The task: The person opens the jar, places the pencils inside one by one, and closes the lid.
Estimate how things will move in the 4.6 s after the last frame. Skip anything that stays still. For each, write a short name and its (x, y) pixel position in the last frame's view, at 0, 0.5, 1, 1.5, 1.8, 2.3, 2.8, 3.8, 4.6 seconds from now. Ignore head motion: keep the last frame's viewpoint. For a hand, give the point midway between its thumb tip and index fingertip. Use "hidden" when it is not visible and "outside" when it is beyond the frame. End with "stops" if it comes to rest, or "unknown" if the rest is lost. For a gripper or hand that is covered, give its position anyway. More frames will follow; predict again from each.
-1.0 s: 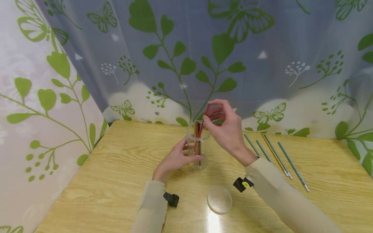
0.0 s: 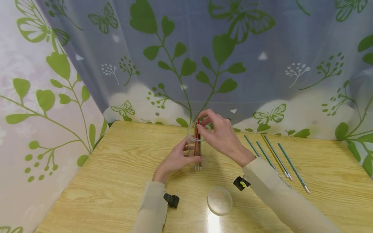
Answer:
right hand: (198, 122) (196, 125) (194, 128) (193, 126) (195, 125) (197, 126) (203, 123) (241, 132) (257, 147)

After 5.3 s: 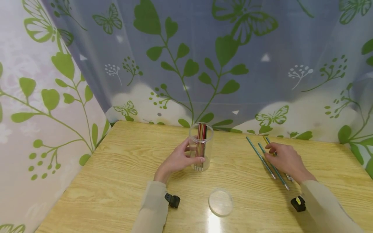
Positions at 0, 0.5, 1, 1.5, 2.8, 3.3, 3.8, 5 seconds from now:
teal pencil: (273, 166) (273, 166) (277, 165) (279, 164) (275, 142) (267, 130) (257, 117) (234, 99)
right hand: (260, 150) (261, 152) (263, 150) (267, 148) (265, 128) (258, 118) (251, 107) (234, 91)

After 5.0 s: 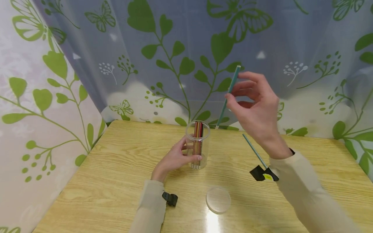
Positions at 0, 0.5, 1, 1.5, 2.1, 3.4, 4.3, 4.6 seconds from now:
teal pencil: (228, 97) (216, 103) (209, 109) (207, 115) (203, 127) (199, 144) (196, 146) (196, 146)
right hand: (229, 89) (219, 95) (211, 100) (206, 101) (199, 113) (196, 129) (195, 127) (201, 125)

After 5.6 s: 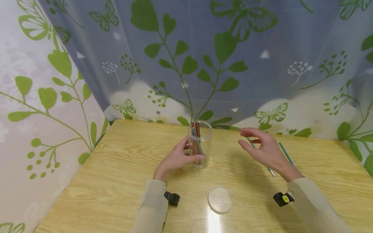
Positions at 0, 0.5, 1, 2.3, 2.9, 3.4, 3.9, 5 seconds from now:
teal pencil: (294, 166) (294, 166) (294, 166) (295, 168) (302, 169) (302, 167) (300, 162) (287, 139)
right hand: (236, 134) (253, 137) (271, 138) (280, 154) (287, 152) (288, 147) (288, 141) (285, 121)

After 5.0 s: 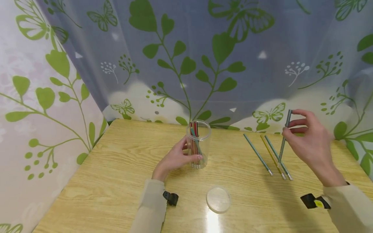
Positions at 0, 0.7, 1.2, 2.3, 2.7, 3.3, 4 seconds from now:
teal pencil: (284, 138) (270, 124) (258, 112) (236, 104) (223, 104) (209, 115) (207, 133)
right hand: (283, 121) (270, 105) (259, 95) (243, 89) (229, 89) (209, 101) (203, 118)

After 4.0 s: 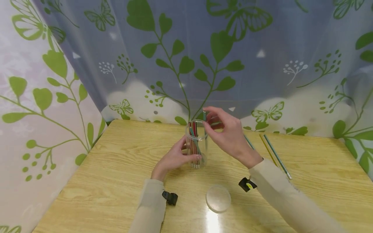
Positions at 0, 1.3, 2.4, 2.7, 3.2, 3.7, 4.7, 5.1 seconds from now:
teal pencil: (206, 133) (203, 143) (197, 146) stops
right hand: (202, 117) (201, 128) (197, 132) (206, 130) (228, 133) (244, 138) (264, 135) (265, 139)

